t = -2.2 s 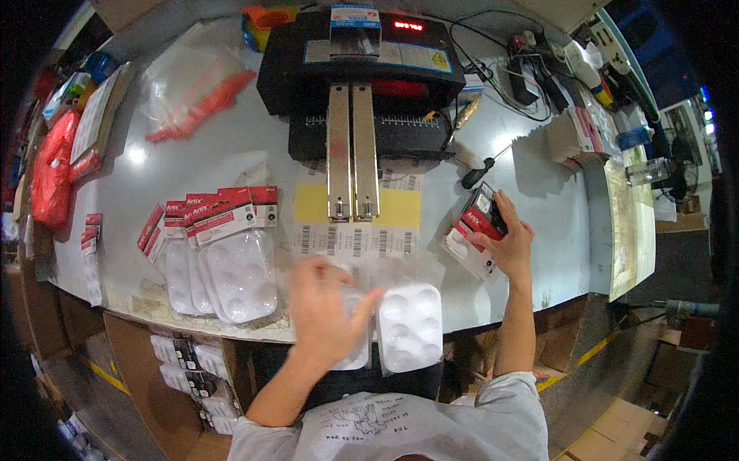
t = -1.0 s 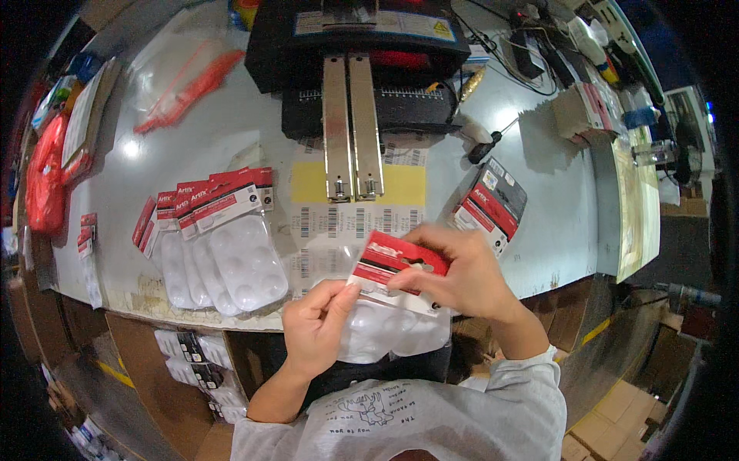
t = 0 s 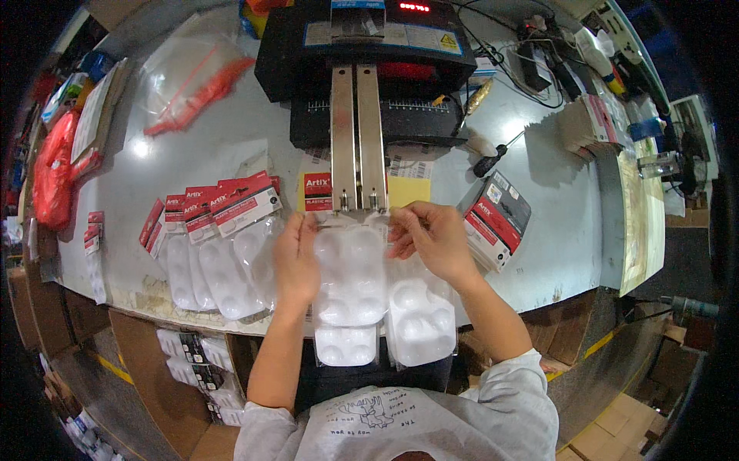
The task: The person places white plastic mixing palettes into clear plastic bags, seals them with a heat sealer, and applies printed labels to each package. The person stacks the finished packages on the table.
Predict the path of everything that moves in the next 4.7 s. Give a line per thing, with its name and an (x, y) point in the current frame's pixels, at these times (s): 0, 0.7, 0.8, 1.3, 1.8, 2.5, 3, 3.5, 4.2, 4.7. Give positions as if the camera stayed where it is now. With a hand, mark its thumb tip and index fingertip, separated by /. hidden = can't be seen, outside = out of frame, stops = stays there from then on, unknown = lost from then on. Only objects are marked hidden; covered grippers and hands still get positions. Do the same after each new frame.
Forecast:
red Artix header card: (344, 192) (183, 232) stops
bagged white palette: (350, 274) (184, 296) stops
red Artix header card: (491, 234) (490, 226) (494, 228) (410, 270) (401, 283) (346, 217) (266, 206) (209, 200) stops
bagged white palette: (421, 323) (421, 323) (413, 322) (386, 334) (377, 341) (353, 293) (281, 282) (216, 266) stops
red Artix header card: hidden hidden hidden (482, 229) (482, 229) (482, 229) (482, 229) (494, 233) (375, 275) (354, 244)
bagged white palette: hidden hidden hidden hidden hidden (408, 303) (408, 303) (384, 302) (362, 330) (355, 319)
left hand: (298, 228)/(301, 225) (388, 288)/(369, 288) (380, 290)/(364, 293) (373, 302)/(374, 295) (365, 301)/(368, 300) (310, 238)/(322, 245) (245, 224)/(247, 223) (345, 259)/(343, 262) (352, 291)/(354, 292) (313, 263)/(322, 266)
right hand: (408, 211)/(402, 218) (485, 220)/(509, 190) (486, 227)/(502, 199) (407, 284)/(416, 256) (397, 291)/(410, 265) (395, 242)/(387, 250) (450, 215)/(471, 187) (484, 226)/(503, 201) (386, 285)/(404, 258) (400, 268)/(395, 275)

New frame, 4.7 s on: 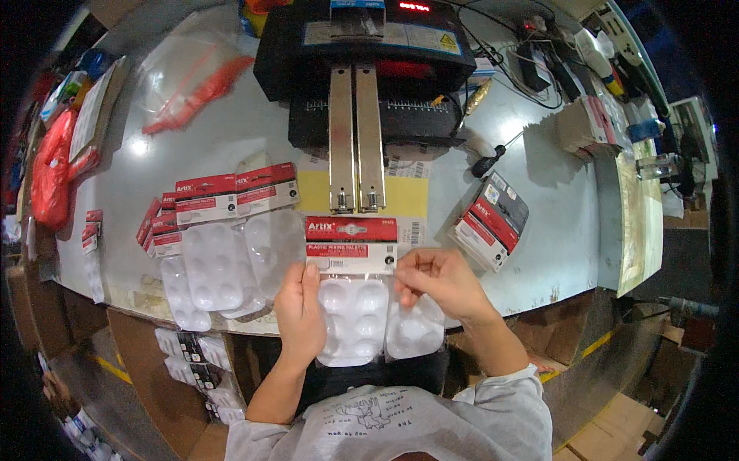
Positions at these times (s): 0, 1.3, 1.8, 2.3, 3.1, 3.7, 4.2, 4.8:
red Artix header card: (351, 244) (172, 218) (172, 218) (172, 218) (172, 218) hidden hidden hidden
bagged white palette: (352, 319) (217, 269) (217, 269) (217, 269) hidden hidden hidden hidden
red Artix header card: (486, 234) (397, 268) (369, 274) (348, 251) (236, 193) (127, 204) stops
bagged white palette: hidden (342, 325) (350, 331) (347, 320) (250, 268) (143, 254) stops
red Artix header card: hidden (480, 230) (480, 230) (480, 230) (480, 230) (480, 230) (478, 228) (385, 274)
bagged white palette: hidden hidden hidden hidden (338, 310) (338, 310) (338, 310) (350, 328)
left hand: (310, 263)/(320, 266) (317, 283)/(305, 282) (337, 291)/(340, 294) (306, 272)/(319, 277) (221, 220)/(206, 202) (264, 267)/(263, 265) (303, 269)/(293, 273) (331, 291)/(334, 284)
right hand: (398, 269)/(393, 275) (397, 289)/(407, 232) (366, 292)/(381, 266) (399, 278)/(397, 283) (496, 204)/(493, 198) (472, 239)/(508, 185) (472, 240)/(507, 186) (408, 273)/(419, 244)

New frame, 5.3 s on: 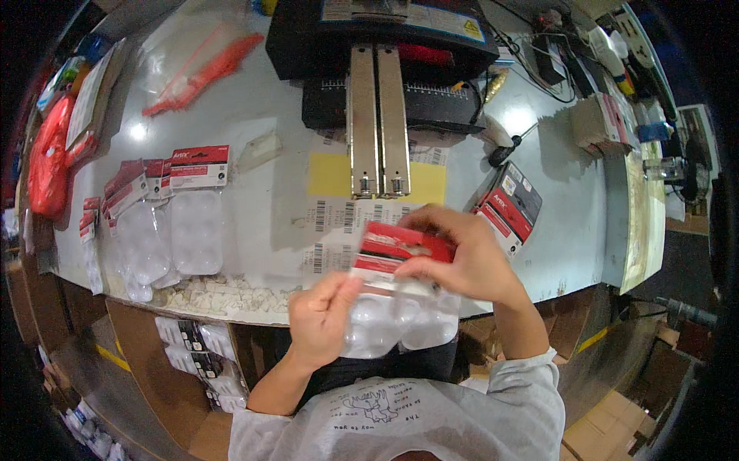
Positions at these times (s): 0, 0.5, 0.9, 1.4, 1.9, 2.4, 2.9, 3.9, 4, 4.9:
red Artix header card: (401, 260) (364, 226) (365, 224) (357, 179) (184, 189) stops
bagged white palette: (373, 323) (363, 301) (369, 294) (362, 262) (220, 252) stops
red Artix header card: (501, 219) (501, 219) (501, 219) (501, 219) (498, 220) (506, 221) (391, 280) (355, 178) (355, 178) (201, 188)
bagged white palette: hidden hidden (358, 331) (358, 331) (358, 331) (349, 317) (367, 339) (369, 257) (368, 257) (222, 261)
bagged white palette: (431, 320) (431, 320) (431, 320) (431, 320) (431, 320) (431, 320) (431, 320) (431, 320) (431, 320) (413, 312)
left hand: (352, 279)/(355, 281) (324, 246)/(334, 258) (324, 244)/(339, 257) (322, 201)/(332, 220) (228, 220)/(212, 212) (333, 278)/(328, 276) (361, 292)/(362, 295) (318, 199)/(328, 212) (319, 202)/(329, 212) (385, 271)/(384, 270)
right hand: (400, 261)/(411, 236) (409, 252)/(404, 262) (417, 245)/(412, 256) (412, 208)/(405, 219) (492, 215)/(526, 177) (493, 227)/(514, 200) (389, 297)/(407, 272) (409, 201)/(403, 209) (408, 202)/(402, 209) (481, 237)/(503, 197)

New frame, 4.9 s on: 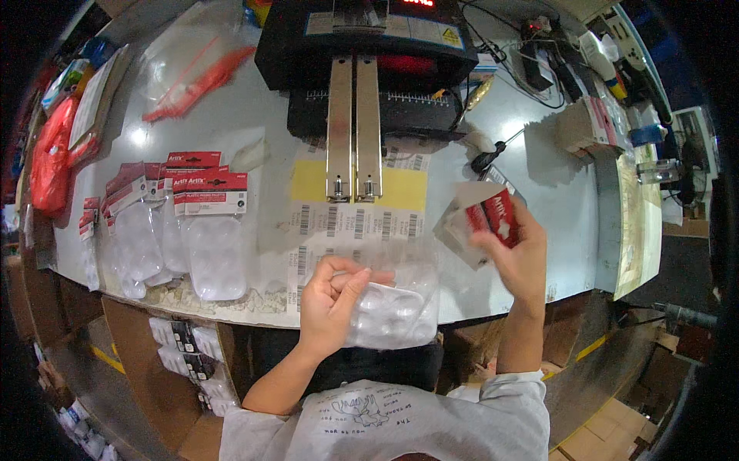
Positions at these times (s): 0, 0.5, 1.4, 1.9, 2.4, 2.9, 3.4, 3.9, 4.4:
red Artix header card: (479, 225) (387, 270) (336, 181) (233, 185) stops
bagged white palette: (387, 312) (369, 325) (343, 259) (245, 254) (245, 254) (245, 254) (245, 254) (245, 254) hidden
red Artix header card: hidden (480, 224) (480, 224) (478, 222) (449, 238) (371, 277) (342, 244) (334, 189) (227, 199)
bagged white palette: (325, 312) (325, 312) (325, 312) (325, 312) (329, 317) (335, 332) (332, 305) (336, 258) (239, 260)
left hand: (363, 274)/(363, 272) (358, 288)/(360, 289) (306, 210)/(313, 219) (219, 221)/(201, 210) (324, 285)/(329, 284) (342, 292)/(342, 294) (300, 262)/(314, 269) (302, 214)/(308, 220) (219, 218)/(202, 205)
right hand: (460, 240)/(483, 202) (385, 290)/(397, 261) (391, 213)/(383, 218) (464, 217)/(494, 179) (431, 253)/(447, 214) (367, 293)/(385, 269) (386, 272)/(389, 280) (388, 222)/(381, 227) (467, 220)/(494, 185)

